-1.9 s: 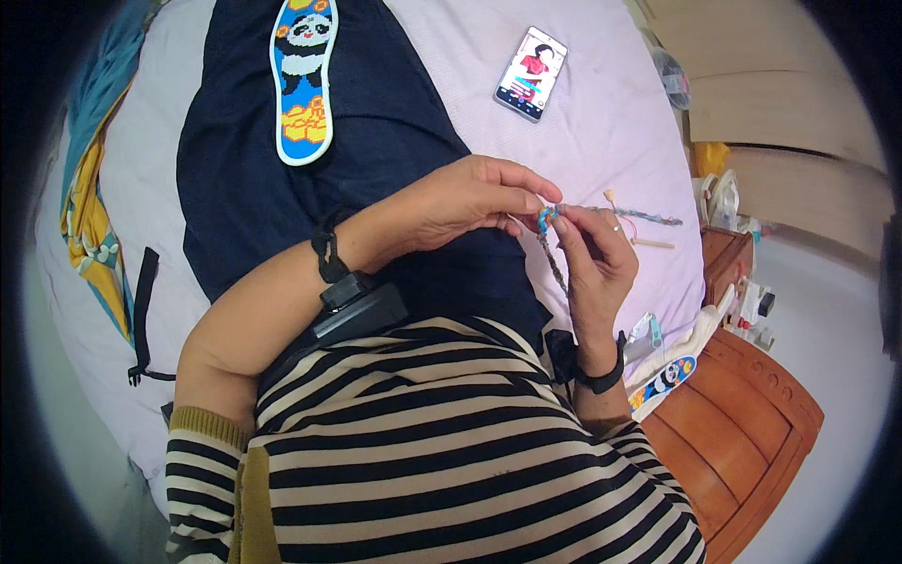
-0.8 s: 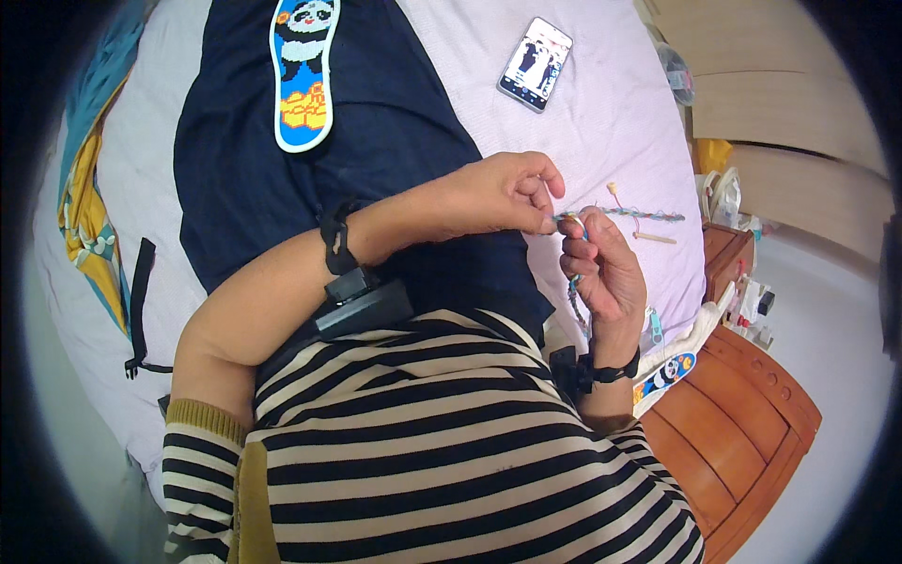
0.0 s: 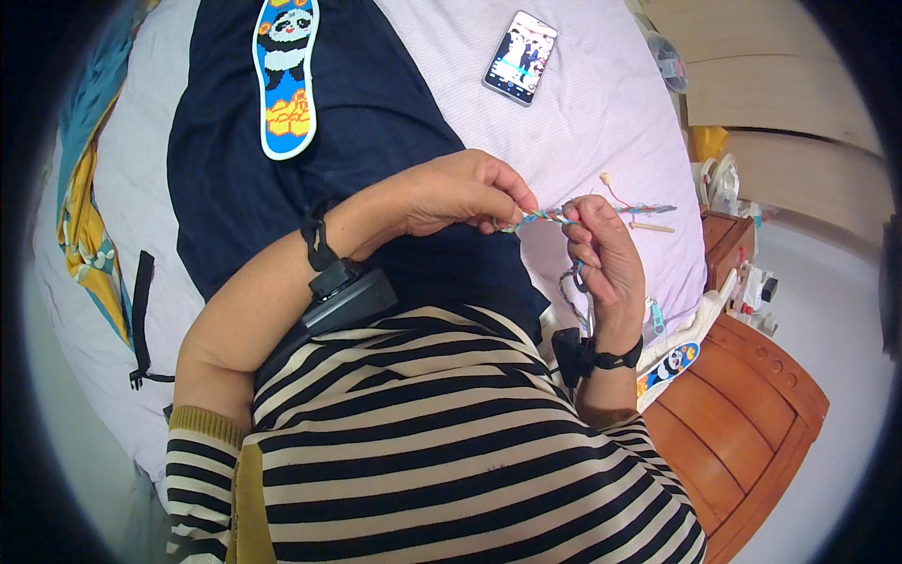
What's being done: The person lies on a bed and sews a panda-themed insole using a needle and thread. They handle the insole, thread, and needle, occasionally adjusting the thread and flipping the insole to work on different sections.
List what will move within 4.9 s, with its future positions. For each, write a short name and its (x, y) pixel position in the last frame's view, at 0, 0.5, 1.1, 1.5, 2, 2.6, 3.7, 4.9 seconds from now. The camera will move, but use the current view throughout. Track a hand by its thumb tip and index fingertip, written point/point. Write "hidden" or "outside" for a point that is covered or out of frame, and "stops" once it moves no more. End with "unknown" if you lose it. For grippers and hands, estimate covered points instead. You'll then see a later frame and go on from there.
multicolored braided thread bundle: (552, 217) (540, 215) (523, 220) (529, 218) (531, 217) (538, 210) outside (455, 98)
left hand: (520, 218)/(533, 218) (522, 200)/(524, 209) (518, 202)/(522, 205) (518, 208)/(522, 208) (522, 198)/(526, 196) (526, 192)/(528, 190) (517, 160)/(521, 170) (394, 42)/(433, 50)
right hand: (589, 202)/(584, 206) (570, 210)/(565, 211) (532, 204)/(539, 202) (540, 200)/(548, 201) (543, 202)/(550, 203) (554, 198)/(561, 199) (725, 247)/(730, 249) (609, 257)/(614, 253)

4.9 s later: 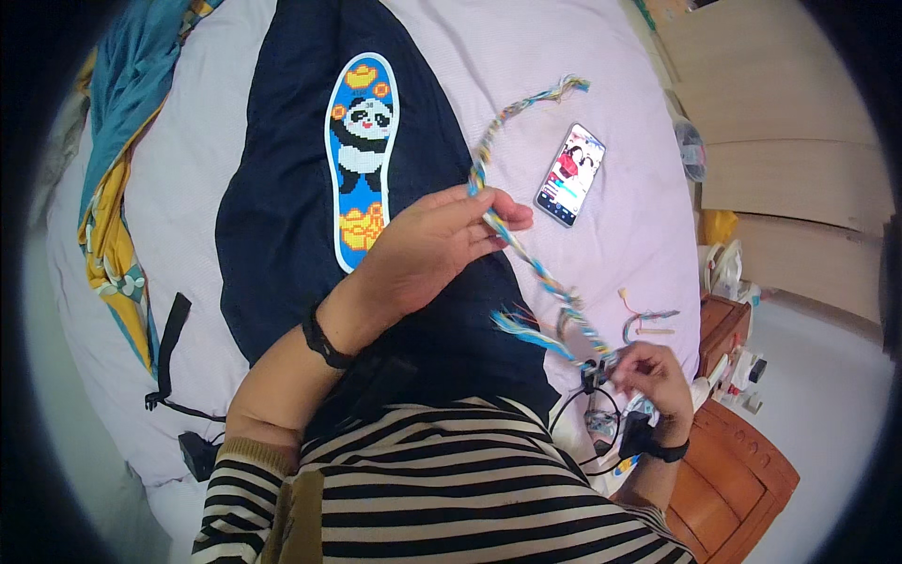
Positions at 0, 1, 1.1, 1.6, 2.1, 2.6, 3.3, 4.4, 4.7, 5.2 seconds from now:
multicolored braided thread bundle: (524, 254) (451, 265) (425, 255) (362, 232) (348, 221) (343, 227) (343, 225) (349, 231) stops
left hand: (481, 189)/(515, 208) (339, 171)/(387, 163) (293, 175)/(337, 161) (290, 187)/(316, 174) (342, 219)/(321, 173) (345, 222)/(328, 174) (345, 222)/(330, 172) (345, 219)/(342, 180) stops
right hand: (615, 376)/(619, 374) (622, 331)/(627, 332) (620, 303)/(624, 306) (403, 232)/(398, 217) (392, 231)/(379, 212) (380, 235)/(375, 220) (378, 236)/(372, 221) (384, 226)/(380, 217) stops

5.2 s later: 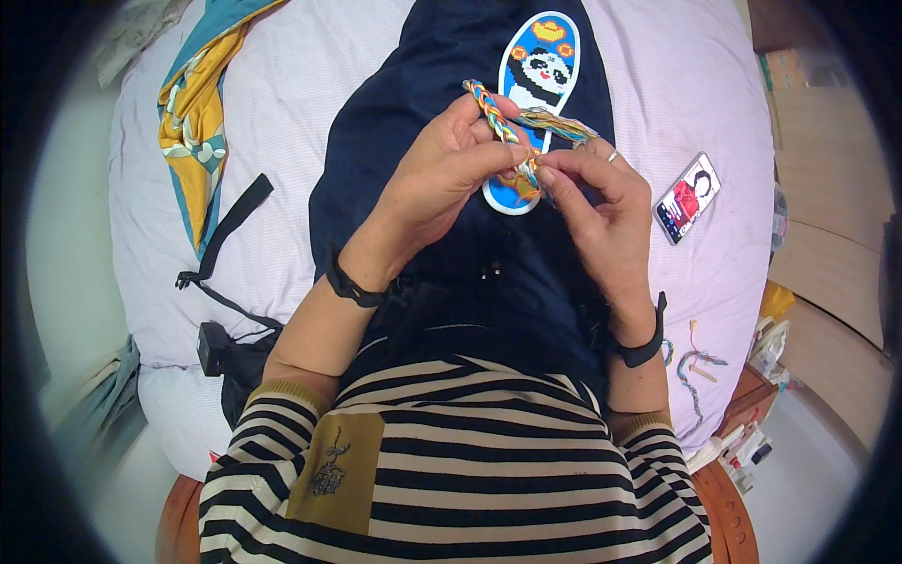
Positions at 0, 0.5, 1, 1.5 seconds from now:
multicolored braided thread bundle: (524, 161) (517, 162) (516, 162) (543, 218)
left hand: (523, 148)/(520, 113) (513, 141)/(511, 111) (509, 136)/(514, 114) (549, 173)/(552, 162)
right hand: (546, 175)/(546, 163) (540, 178)/(541, 166) (541, 174)/(538, 163) (589, 159)/(582, 147)

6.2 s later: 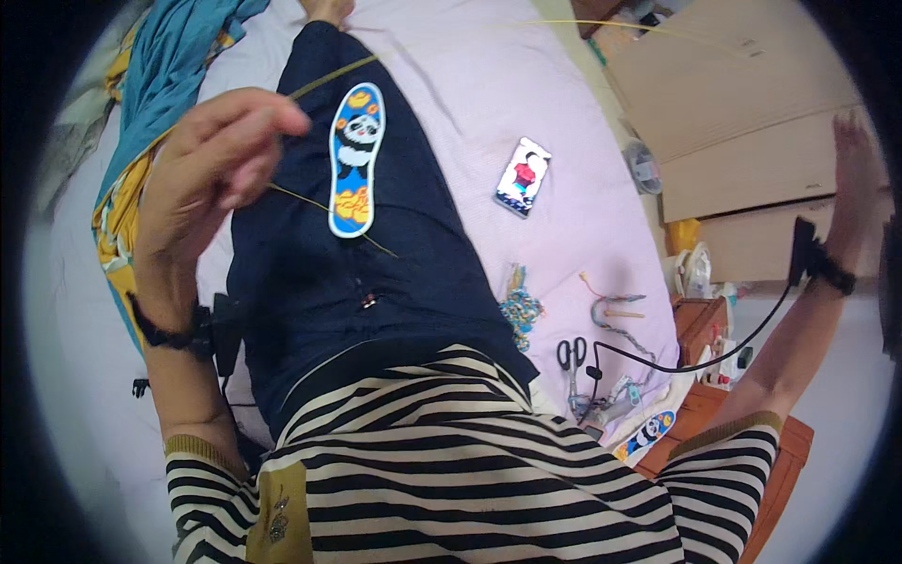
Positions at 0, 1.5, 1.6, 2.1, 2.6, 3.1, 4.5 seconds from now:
single yellow thread: (338, 72) (315, 133) (309, 138) (408, 169) (354, 177) (354, 178) (349, 197)
left hand: (273, 105)/(309, 125) (264, 126)/(288, 133) (252, 129)/(277, 132) (385, 178)/(398, 197) (341, 171)/(355, 186) (343, 173)/(357, 185) (345, 193)/(356, 202)

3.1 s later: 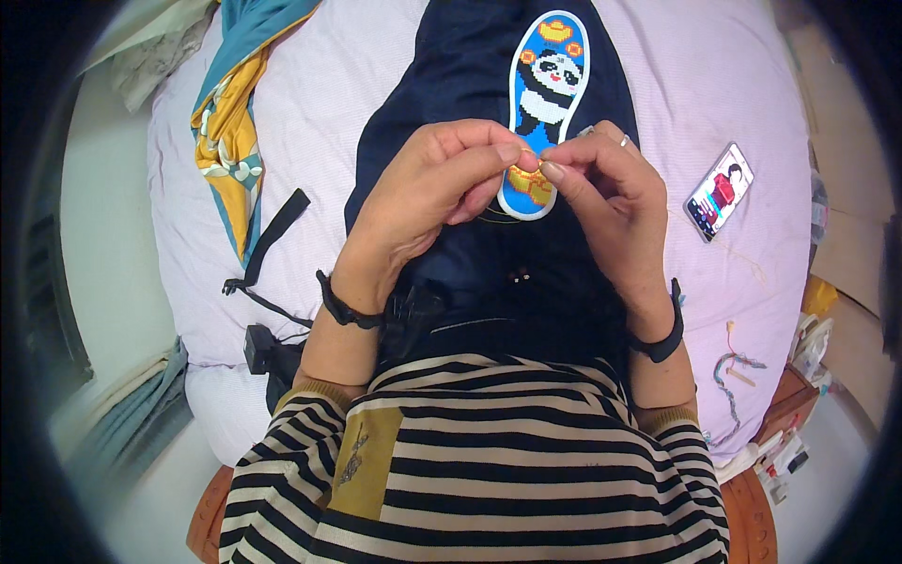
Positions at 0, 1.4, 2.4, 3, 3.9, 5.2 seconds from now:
single yellow thread: (531, 155) (519, 182) (510, 173) (513, 179) (522, 190) (562, 170)
small sewing needle: (537, 158) (534, 181) (543, 183) (541, 182) (547, 190) (556, 182)
left hand: (516, 146)/(533, 164) (516, 181)/(527, 189) (537, 195)/(531, 189) (534, 197)/(532, 190) (534, 206)/(533, 199) (500, 175)/(495, 143)
right hand: (548, 170)/(549, 161) (546, 188)/(546, 181) (553, 193)/(542, 175) (562, 194)/(547, 178) (565, 199)/(550, 182) (576, 199)/(565, 182)

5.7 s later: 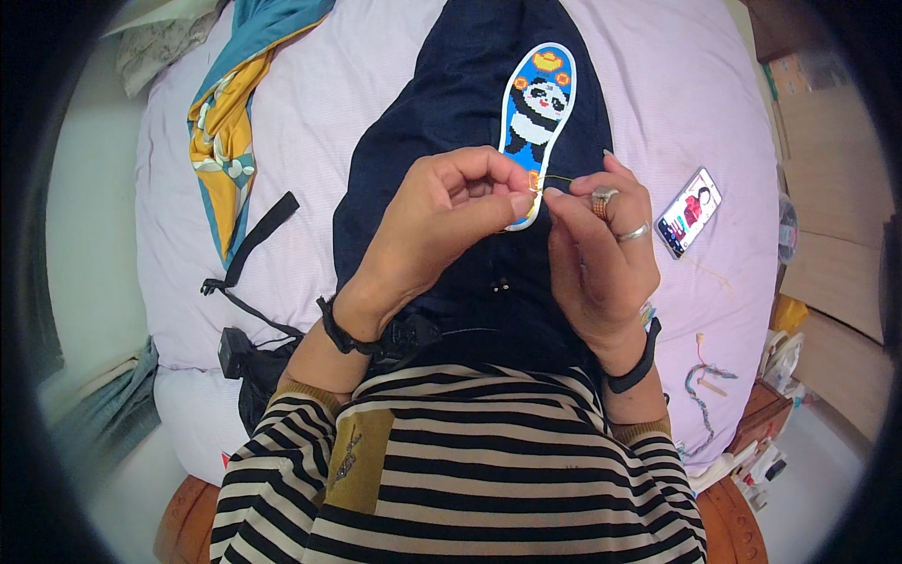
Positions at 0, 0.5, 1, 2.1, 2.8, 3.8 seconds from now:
single yellow thread: (550, 179) (549, 178) (542, 178) (554, 177) (465, 211) (485, 199)
small sewing needle: (541, 192) (539, 186) (545, 179) (606, 170) hidden hidden
left hand: (532, 201)/(534, 193) (525, 188)/(533, 190) (516, 185)/(522, 193) (496, 224)/(472, 215) (455, 201)/(460, 200) (471, 196)/(483, 201)
right hand: (557, 211)/(541, 194) (562, 209)/(541, 192) (560, 195)/(552, 185) (614, 173)/(610, 165) (485, 205)/(478, 201) (502, 204)/(497, 196)

